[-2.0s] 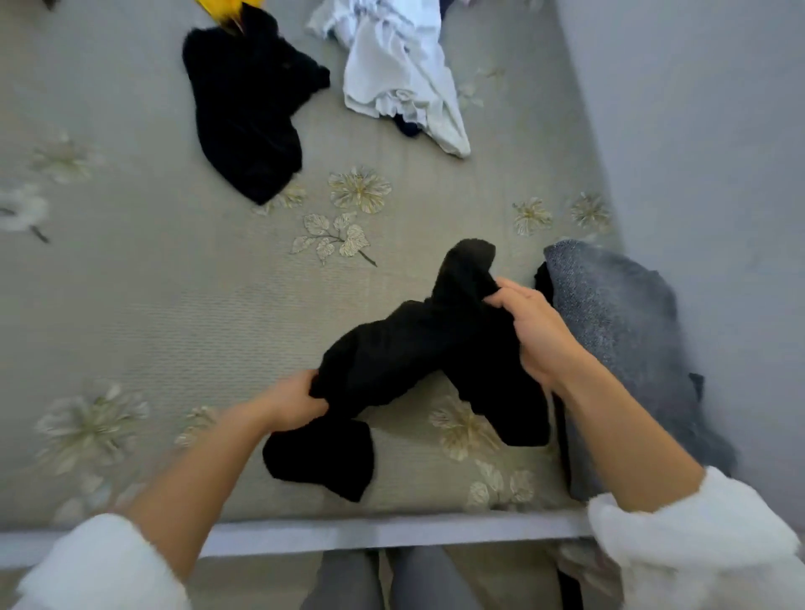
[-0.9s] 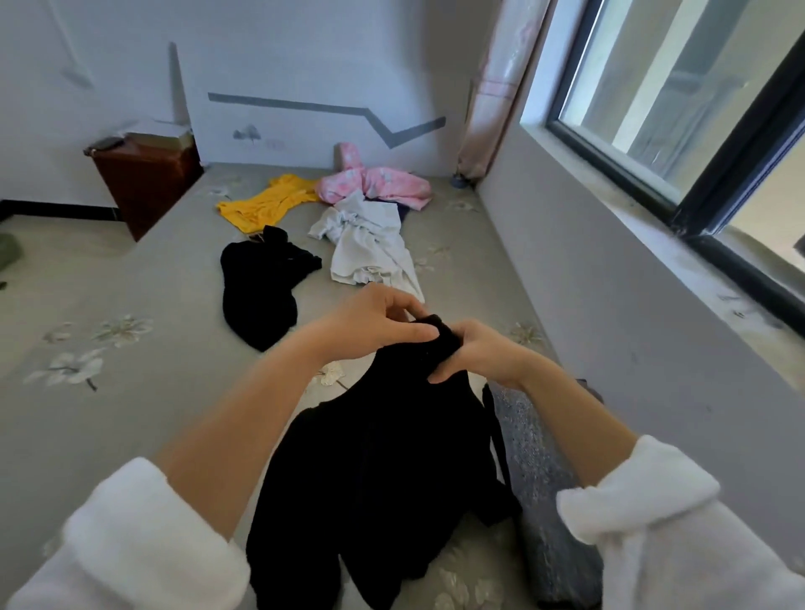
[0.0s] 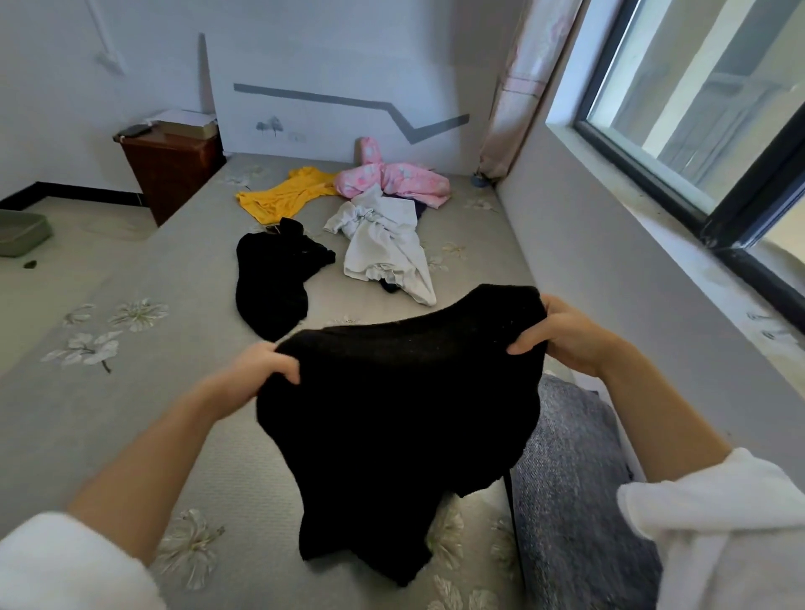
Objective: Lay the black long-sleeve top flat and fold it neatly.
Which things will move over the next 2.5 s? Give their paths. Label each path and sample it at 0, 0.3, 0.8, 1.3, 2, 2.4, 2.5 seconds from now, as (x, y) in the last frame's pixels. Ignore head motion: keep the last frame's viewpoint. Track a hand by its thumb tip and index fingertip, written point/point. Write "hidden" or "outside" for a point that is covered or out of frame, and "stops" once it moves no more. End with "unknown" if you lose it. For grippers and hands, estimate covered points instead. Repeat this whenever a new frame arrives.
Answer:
black crew-neck long-sleeve top: (400, 428) (379, 354) (351, 297) (347, 234) (313, 421) stops
left hand: (298, 388)/(303, 381) (233, 302)/(264, 286) (207, 197)/(201, 201) (229, 229)/(233, 204) (179, 540)/(197, 519) (236, 531)/(226, 527) (237, 541)/(228, 533)
right hand: (513, 357)/(494, 331) (528, 327)/(510, 310) (485, 232)/(484, 252) (483, 244)/(486, 225) (414, 526)/(418, 508) (349, 531)/(367, 505) (346, 560)/(344, 519)

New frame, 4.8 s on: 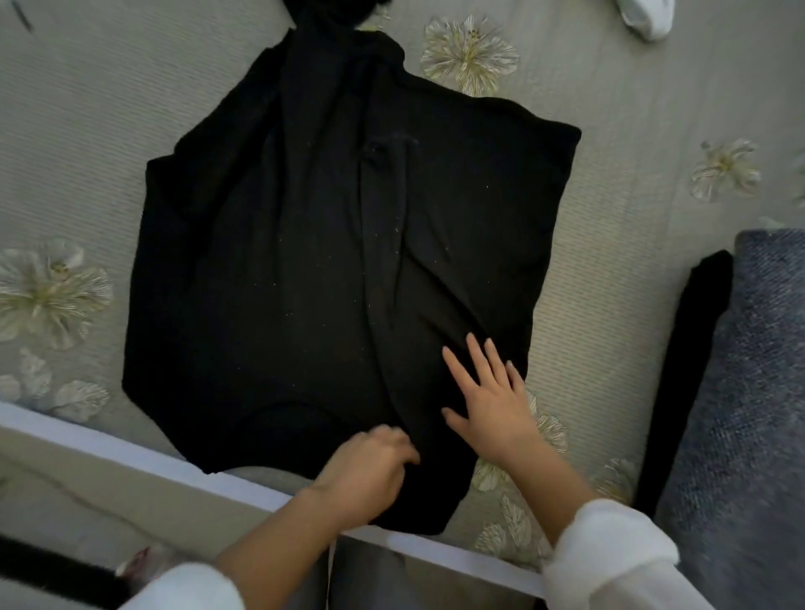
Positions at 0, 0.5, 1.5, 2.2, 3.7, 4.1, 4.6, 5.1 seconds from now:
black crew-neck long-sleeve top: (358, 283) (377, 274) (361, 248) (326, 246) (319, 256) (339, 269) (347, 264) (348, 278)
left hand: (402, 455)/(424, 446) (362, 172)/(359, 167) (212, 135)/(202, 111) outside (280, 350)/(312, 298) (238, 369)/(225, 291) (242, 363)/(228, 292) (256, 374)/(228, 297)
right hand: (441, 404)/(448, 340) (427, 394)/(461, 292) (323, 302)/(344, 231) (290, 306)/(301, 240) (369, 296)/(369, 282) (353, 228)/(409, 232) (440, 239)/(452, 210) (442, 264)/(494, 244)

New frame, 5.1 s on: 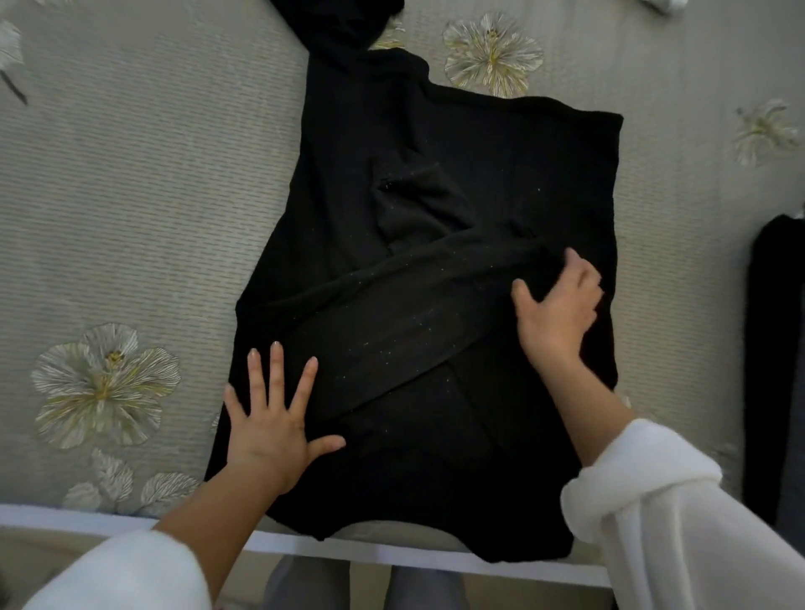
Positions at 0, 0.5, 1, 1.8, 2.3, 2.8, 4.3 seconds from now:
black crew-neck long-sleeve top: (425, 312) (424, 327) (439, 322) (431, 482) (422, 351) (422, 354) (383, 373)
left hand: (348, 430)/(304, 355) (320, 517)/(319, 431) (292, 477)/(300, 460) (236, 557)/(245, 550) (282, 222)/(287, 205) (369, 392)/(349, 342) (377, 396)/(392, 373)
right hand: (519, 280)/(569, 251) (502, 533)/(512, 459) (555, 514)/(526, 465) (638, 526)/(626, 522) (611, 275)/(620, 255) (491, 400)/(501, 358) (478, 354)/(464, 325)

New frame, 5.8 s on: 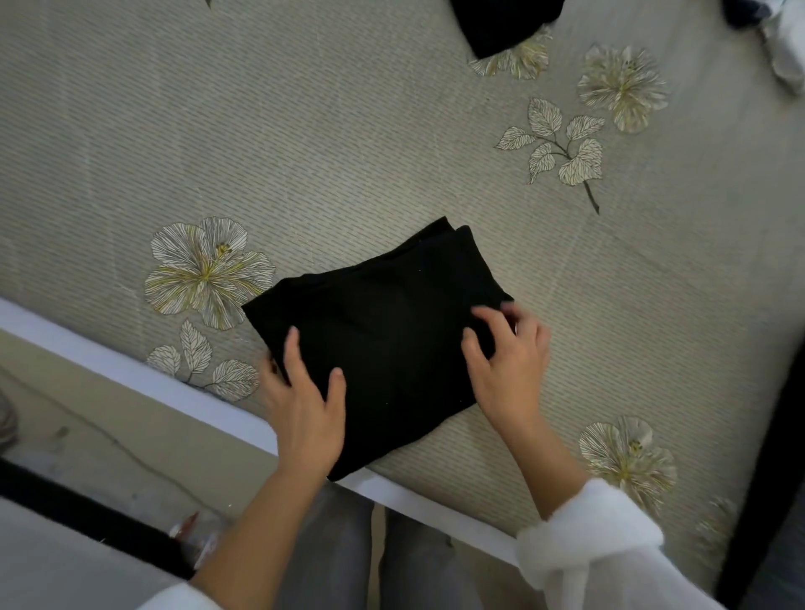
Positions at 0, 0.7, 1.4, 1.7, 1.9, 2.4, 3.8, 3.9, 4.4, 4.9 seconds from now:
black crew-neck long-sleeve top: (384, 340) (418, 378) outside outside outside outside outside stops
black collared top with tan lining: (503, 21) (503, 21) (503, 21) (503, 21) (503, 21) (503, 21) (503, 21) (503, 21) (503, 21) outside
left hand: (334, 364)/(292, 328) (320, 391)/(309, 366) outside outside outside outside (181, 260)/(207, 216) (196, 165)/(223, 134) outside (361, 17)/outside
right hand: (469, 328)/(473, 311) (501, 355)/(499, 338) outside outside outside outside (379, 302)/(437, 274) (393, 222)/(445, 204) (469, 24)/(498, 34) (474, 14)/outside

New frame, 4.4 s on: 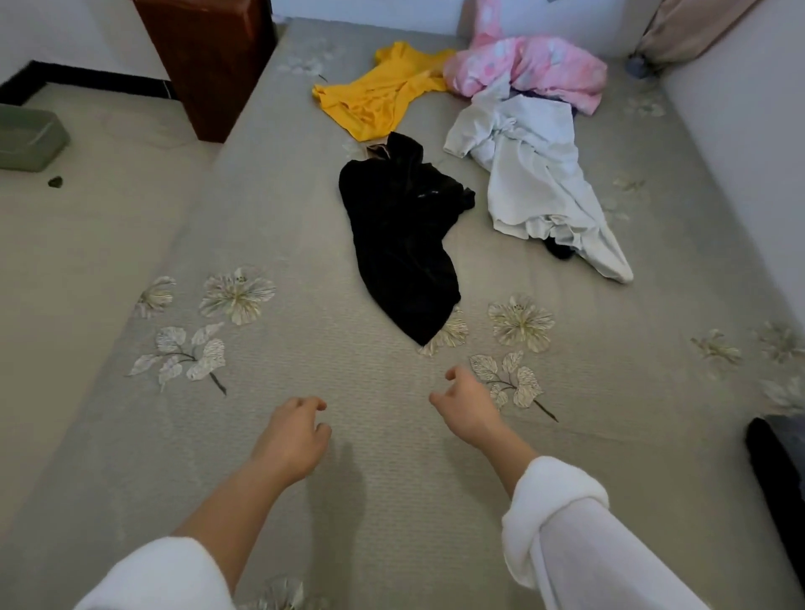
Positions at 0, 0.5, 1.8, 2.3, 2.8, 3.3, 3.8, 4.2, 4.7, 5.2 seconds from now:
black collared top with tan lining: (402, 233) (402, 239) (390, 452) (412, 527) (411, 525) (465, 535) (508, 534) (543, 503) (574, 493) (547, 481)
left hand: (324, 417)/(322, 398) (338, 361)/(320, 333) (364, 529)/(369, 519) (312, 534)/(281, 508) (296, 591)/(283, 605) (288, 606)/outside unknown
right hand: (430, 391)/(446, 376) (412, 330)/(428, 310) (497, 590)/(497, 582) (424, 587)/(422, 576) outside outside outside unknown

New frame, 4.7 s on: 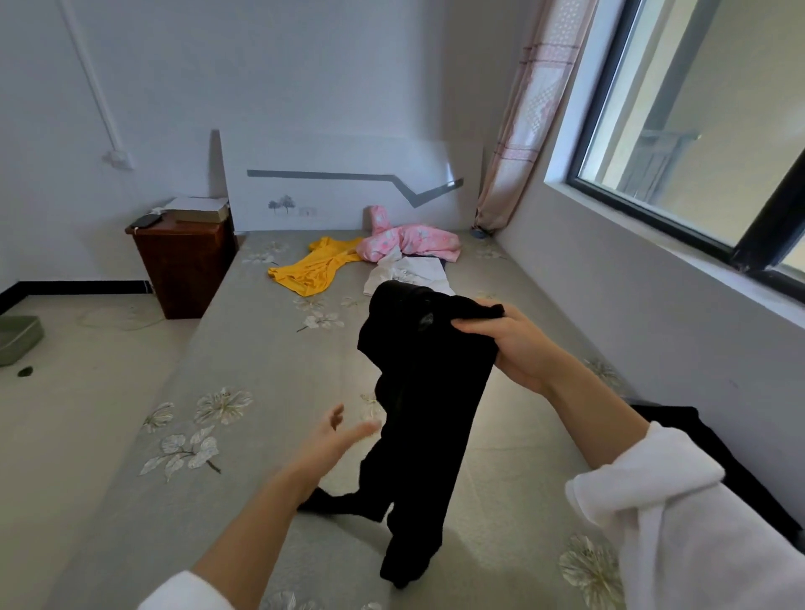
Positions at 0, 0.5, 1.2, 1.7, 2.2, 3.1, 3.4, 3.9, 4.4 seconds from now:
black collared top with tan lining: (428, 409) (426, 423) (398, 441) (388, 432) (390, 319) (394, 502) (395, 500) (396, 511) (396, 511)
left hand: (380, 421)/(352, 405) (343, 367)/(342, 376) (313, 360)/(280, 386) (273, 332)/(261, 342) (289, 314)/(288, 285) outside (361, 572)/(323, 555) outside (346, 465)/(351, 460)
right hand: (452, 324)/(436, 317) (515, 331)/(501, 329) (563, 406)/(553, 394) (519, 328)/(522, 341) (520, 314)/(513, 298) (521, 594)/(519, 592) (446, 551)/(467, 532) (479, 586)/(469, 585) (427, 459)/(424, 457)

